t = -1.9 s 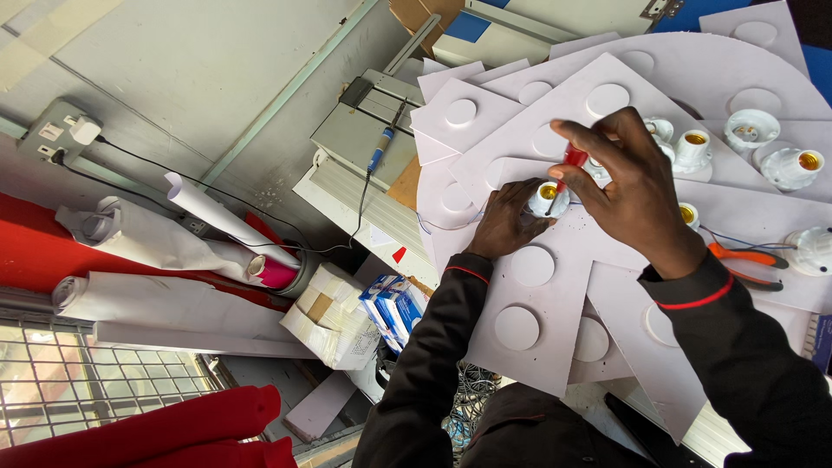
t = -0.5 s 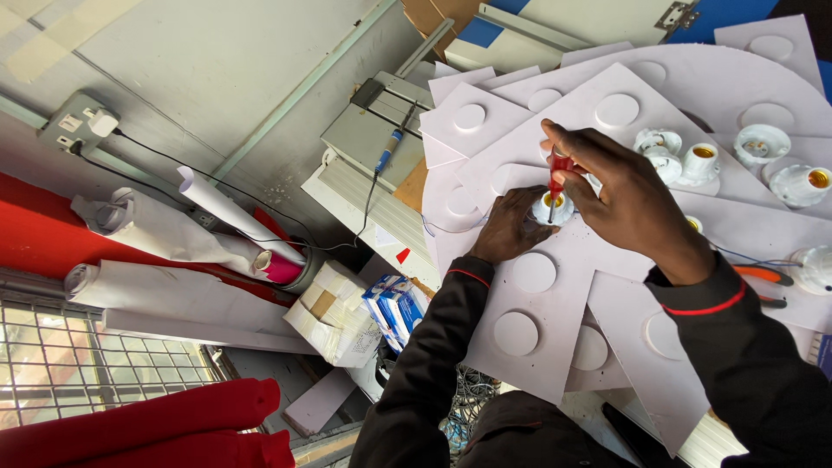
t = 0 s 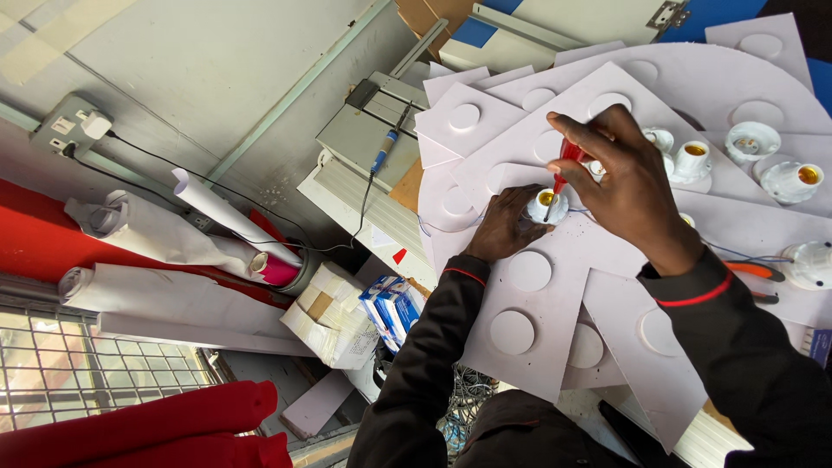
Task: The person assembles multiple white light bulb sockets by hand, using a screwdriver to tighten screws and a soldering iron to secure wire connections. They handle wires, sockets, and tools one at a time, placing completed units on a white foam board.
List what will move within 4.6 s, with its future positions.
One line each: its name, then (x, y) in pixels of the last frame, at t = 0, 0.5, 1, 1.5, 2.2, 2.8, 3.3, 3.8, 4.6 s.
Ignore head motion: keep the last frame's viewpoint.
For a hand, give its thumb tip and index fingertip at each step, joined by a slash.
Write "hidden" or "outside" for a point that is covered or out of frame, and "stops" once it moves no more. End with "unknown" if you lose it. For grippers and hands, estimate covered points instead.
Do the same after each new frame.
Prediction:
red screwdriver: (564, 170) (566, 172) (565, 170) (564, 169) (555, 168) (621, 136) (802, 271) outside outside
right hand: (558, 161)/(553, 119) (564, 162)/(555, 124) (574, 163)/(559, 112) (550, 161)/(554, 117) (552, 164)/(537, 124) (653, 117)/(680, 66) (781, 282)/(777, 276) outside outside

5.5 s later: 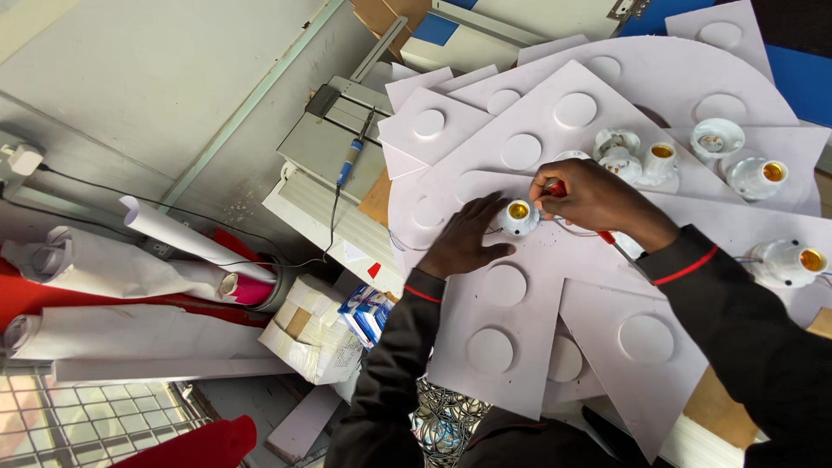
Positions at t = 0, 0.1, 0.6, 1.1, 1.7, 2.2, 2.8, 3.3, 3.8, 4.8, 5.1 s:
red screwdriver: (591, 221) (583, 216) (574, 214) (621, 160) (636, 151) (587, 190) (560, 128) (553, 132) (531, 120) stops
small black screw: hidden (527, 198) (530, 175) (524, 188) (523, 190) (525, 192) (520, 193) (519, 195) (529, 150) (526, 162) (530, 164)
left hand: (513, 252)/(508, 201) (497, 229)/(498, 188) (527, 173)/(536, 174) (518, 182)/(529, 179) (518, 189)/(529, 185) (514, 195)/(532, 189) (516, 194)/(526, 192) (516, 192)/(524, 193) (514, 226)/(518, 184) (522, 233)/(516, 192) (523, 231)/(517, 190)
right hand: (544, 208)/(537, 207) (536, 200)/(531, 195) (537, 177)/(540, 158) (614, 98)/(619, 91) (622, 122)/(627, 112) (581, 189)/(558, 170) (565, 127)/(566, 100) (537, 139)/(548, 100) (515, 129)/(510, 85) (539, 113)/(514, 70) (540, 119)/(509, 72)

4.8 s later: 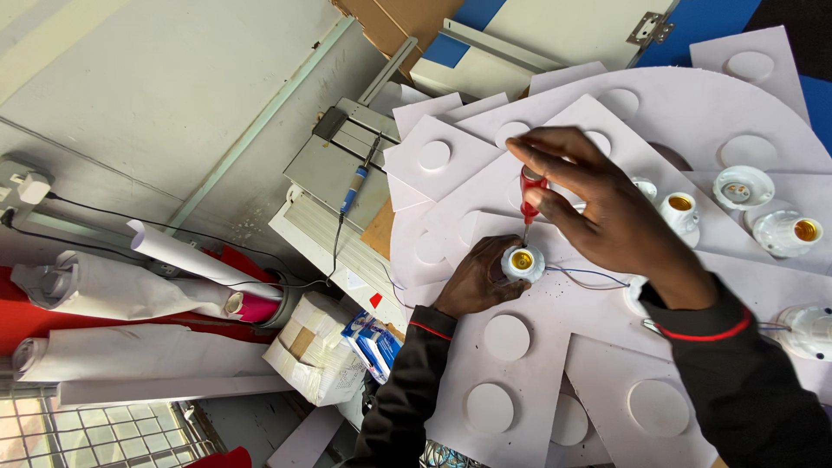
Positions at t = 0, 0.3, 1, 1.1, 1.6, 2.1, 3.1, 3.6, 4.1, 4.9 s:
red screwdriver: (530, 202) (530, 201) (537, 202) (531, 199) (541, 200) (542, 204) (516, 218) (523, 207) (568, 187) (539, 254)
left hand: (526, 286)/(521, 241) (527, 284)/(522, 239) (528, 287)/(523, 237) (528, 289)/(522, 236) (529, 289)/(524, 237) (527, 288)/(523, 241) (524, 289)/(522, 243) (528, 289)/(522, 240) (527, 290)/(513, 252) (483, 328)/(489, 312)
right hand: (539, 191)/(512, 144) (541, 195)/(507, 146) (520, 195)/(507, 158) (521, 197)/(507, 151) (517, 196)/(505, 159) (521, 202)/(508, 162) (504, 229)/(479, 189) (505, 211)/(502, 170) (572, 172)/(597, 124) (558, 287)/(552, 287)

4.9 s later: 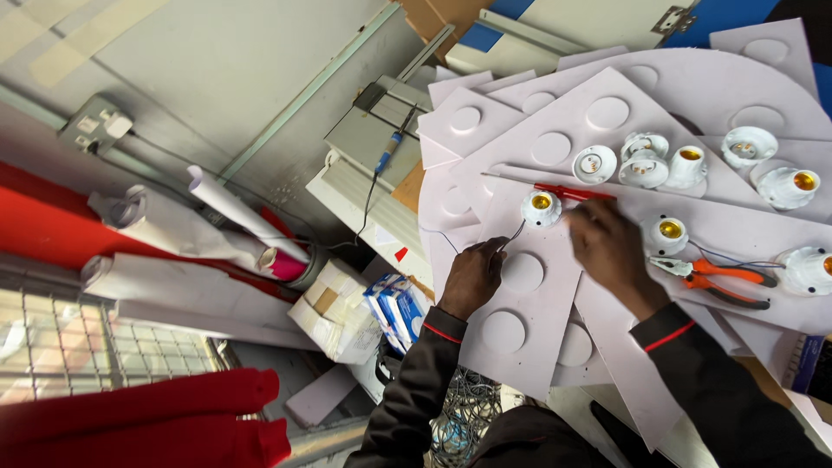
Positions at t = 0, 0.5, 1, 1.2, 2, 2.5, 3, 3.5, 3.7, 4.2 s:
white bulb socket: (594, 164) (594, 164) (592, 163) (593, 164) (528, 257) (524, 263) (518, 262) (515, 256) (501, 245) (459, 226)
left hand: (502, 253)/(509, 243) (516, 304)/(516, 278) (529, 281)/(508, 255) (527, 282)/(505, 251) (519, 279)/(513, 267) (500, 283)/(505, 276) (498, 289)/(504, 279) (490, 288)/(500, 280) (479, 273)/(474, 244) (466, 246)/(446, 215)
right hand: (572, 221)/(566, 220) (532, 264)/(518, 252) (589, 180)/(589, 140) (597, 168)/(599, 148) (532, 284)/(545, 265) (527, 283)/(528, 246) (524, 284)/(519, 241) (523, 275)/(517, 238) (511, 265)/(509, 222) (476, 241)/(489, 191)

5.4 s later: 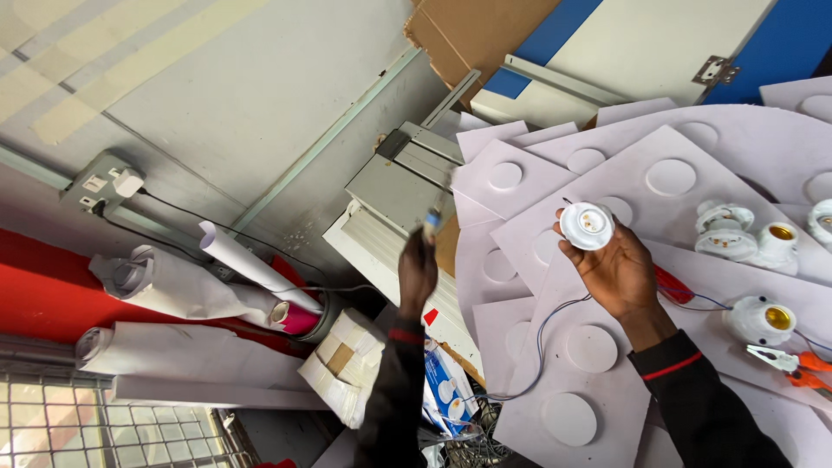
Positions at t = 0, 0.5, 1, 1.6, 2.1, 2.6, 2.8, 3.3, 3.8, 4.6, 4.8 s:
blue-handled soldering iron: (430, 225) (491, 284) (497, 290) (505, 298) (507, 297) (502, 298) (499, 293) (540, 311) (539, 311) (523, 318) (521, 322)
white bulb socket: (586, 225) (594, 224) (602, 235) (610, 237) (609, 243) (606, 248) (660, 211) (636, 234) (646, 233) (635, 238) (631, 242)
left hand: (431, 233)/(429, 228) (477, 305)/(475, 281) (482, 312)/(481, 287) (486, 316)/(500, 313) (488, 312)/(501, 316) (483, 312)/(495, 316) (483, 313)/(484, 291) (517, 332)/(517, 304) (515, 329)/(516, 303) (504, 335)/(501, 305) (500, 339)/(502, 315)
right hand: (616, 221)/(587, 205) (624, 216)/(596, 193) (629, 230)/(605, 199) (622, 237)/(603, 205) (620, 239)/(599, 211) (616, 247)/(596, 217) (685, 204)/(668, 182) (672, 243)/(664, 233) (672, 243)/(680, 247) (653, 245)/(653, 210) (647, 248)/(648, 212)

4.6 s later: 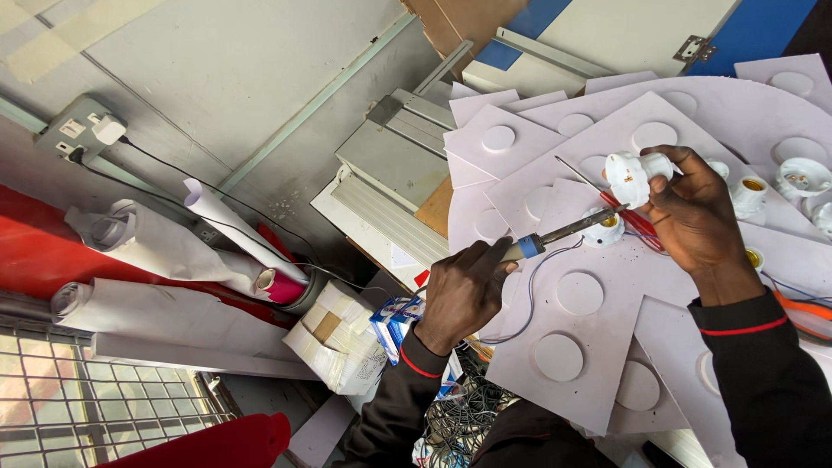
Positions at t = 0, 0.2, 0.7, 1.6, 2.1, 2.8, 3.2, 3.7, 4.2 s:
blue-handled soldering iron: (532, 244) (530, 250) (528, 254) (528, 249) (508, 239) (513, 239) (526, 247) (540, 253) (556, 257)
white bulb socket: (634, 177) (630, 182) (629, 189) (629, 183) (692, 152) (660, 178) (672, 188) (689, 198) (681, 192)
left hand: (512, 263)/(509, 236) (509, 268)/(509, 249) (507, 273)/(507, 249) (515, 265)/(510, 247) (495, 253)/(493, 246) (503, 256)/(502, 245) (516, 265)/(515, 248) (529, 271)/(523, 256) (544, 274)/(536, 257)
right hand: (652, 181)/(651, 151) (646, 185)/(647, 154) (653, 194)/(640, 164) (639, 190)/(644, 155) (708, 154)/(713, 146) (629, 205)/(692, 149) (651, 216)/(684, 154) (694, 226)/(688, 161) (691, 216)/(682, 164)

